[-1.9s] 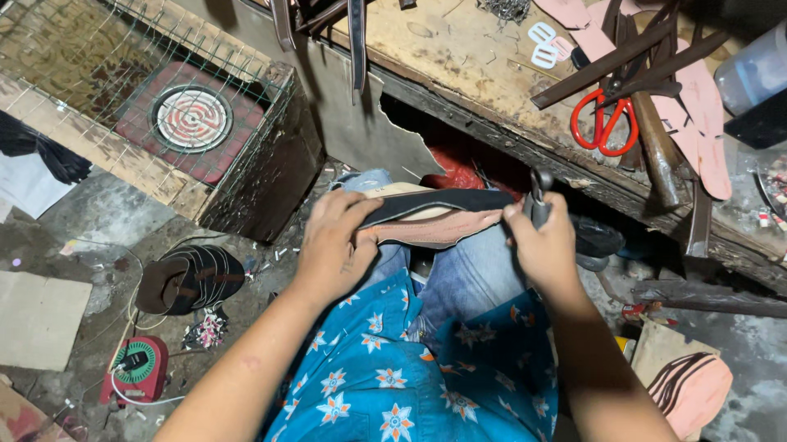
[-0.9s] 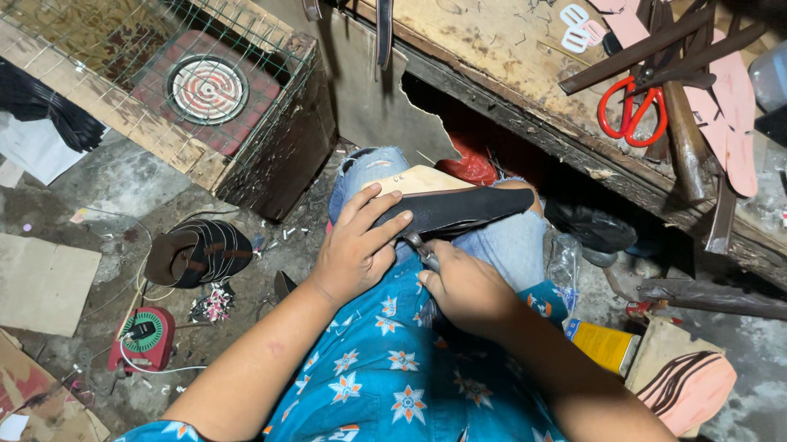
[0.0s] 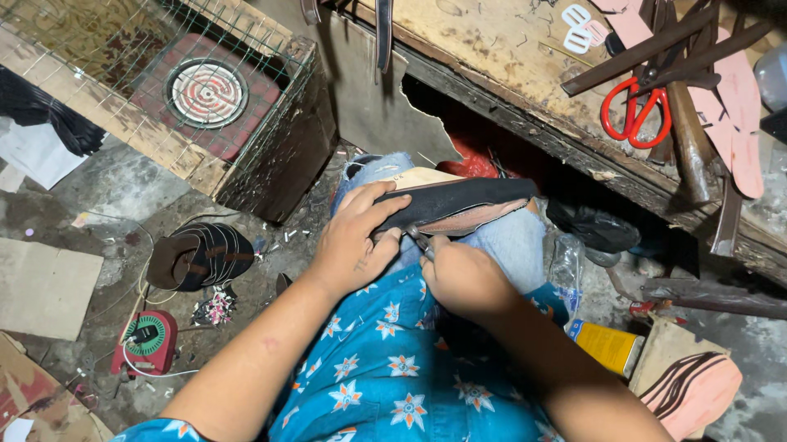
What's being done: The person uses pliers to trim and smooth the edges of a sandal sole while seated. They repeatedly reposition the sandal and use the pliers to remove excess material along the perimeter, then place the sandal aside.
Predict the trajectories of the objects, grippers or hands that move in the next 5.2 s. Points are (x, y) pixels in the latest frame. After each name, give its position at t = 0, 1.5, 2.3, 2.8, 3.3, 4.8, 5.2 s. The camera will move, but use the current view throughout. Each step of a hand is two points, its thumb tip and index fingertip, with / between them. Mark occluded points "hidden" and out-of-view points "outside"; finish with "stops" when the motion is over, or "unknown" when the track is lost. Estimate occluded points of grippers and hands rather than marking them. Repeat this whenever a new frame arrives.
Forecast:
black shoe on wooden last with pink sole: (445, 203) (445, 201) (453, 205) (456, 198) stops
metal pincer pliers: (424, 246) (446, 241) (460, 246) (469, 238) (468, 234) (496, 231) (490, 233)
left hand: (391, 238)/(404, 200) (414, 232)/(417, 186) (433, 229)/(436, 182) (444, 223)/(444, 175) (451, 220)/(450, 170) (463, 220)/(457, 176) (462, 224)/(454, 177)
right hand: (423, 261)/(439, 257) (451, 264)/(461, 257) (466, 269)/(479, 261) (482, 255)/(488, 247) (483, 257)/(489, 250) (512, 250)/(518, 232) (500, 255)/(510, 247)

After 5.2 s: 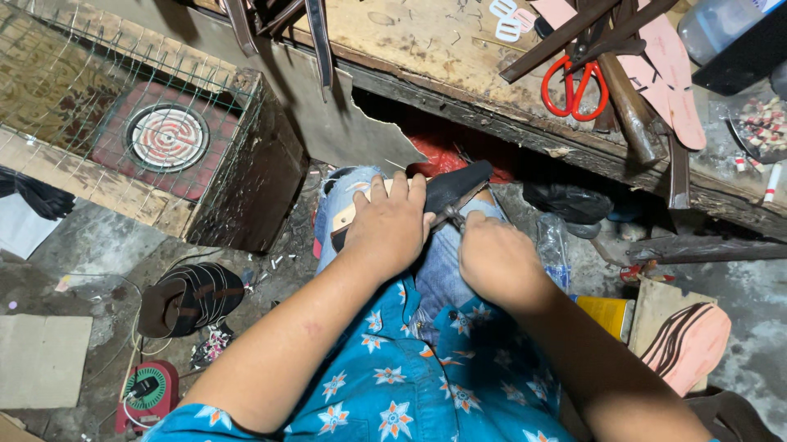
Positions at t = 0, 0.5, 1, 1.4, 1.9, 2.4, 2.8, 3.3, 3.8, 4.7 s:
metal pincer pliers: (460, 225) (465, 227) (478, 239) (471, 244) (478, 224) (469, 233) (473, 224) (474, 245) (482, 235) (474, 267)
left hand: (430, 221)/(414, 177) (429, 223)/(423, 176) (440, 209)/(425, 180) (440, 218)/(427, 181) (441, 216)/(427, 177) (446, 226)/(432, 181) (446, 219)/(430, 182) (446, 212)/(432, 181) (452, 222)/(438, 186) (463, 214)/(432, 198)
right hand: (472, 244)/(481, 235) (471, 252)/(475, 232) (462, 247)/(452, 234) (469, 245)/(450, 243) (465, 231)/(475, 217) (484, 254)/(487, 247) (474, 248)/(486, 236) (464, 248)/(451, 242) (470, 254)/(476, 255) (476, 297)/(480, 272)

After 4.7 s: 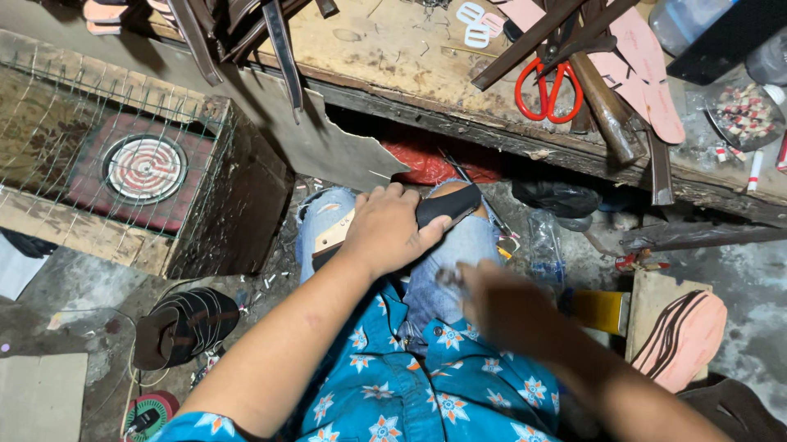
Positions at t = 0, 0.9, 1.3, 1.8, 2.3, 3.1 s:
black shoe on wooden last with pink sole: (416, 215) (412, 229) (414, 230) (402, 231) (395, 226) (403, 231)
metal pincer pliers: (457, 281) (472, 313) stops
wooden-handled hammer: (604, 104) (614, 110) (490, 234) (475, 221) (426, 225) (616, 99)
left hand: (445, 225)/(414, 209) (412, 251)/(419, 200) (414, 252)/(429, 207) (370, 249)/(376, 215) (355, 243)/(361, 220) (380, 266)/(367, 238)
right hand: (465, 307)/(469, 281) (589, 155)/(591, 143) (475, 249)/(482, 226) (468, 239)/(474, 230) (428, 250)/(441, 228) (601, 117)/(635, 94)

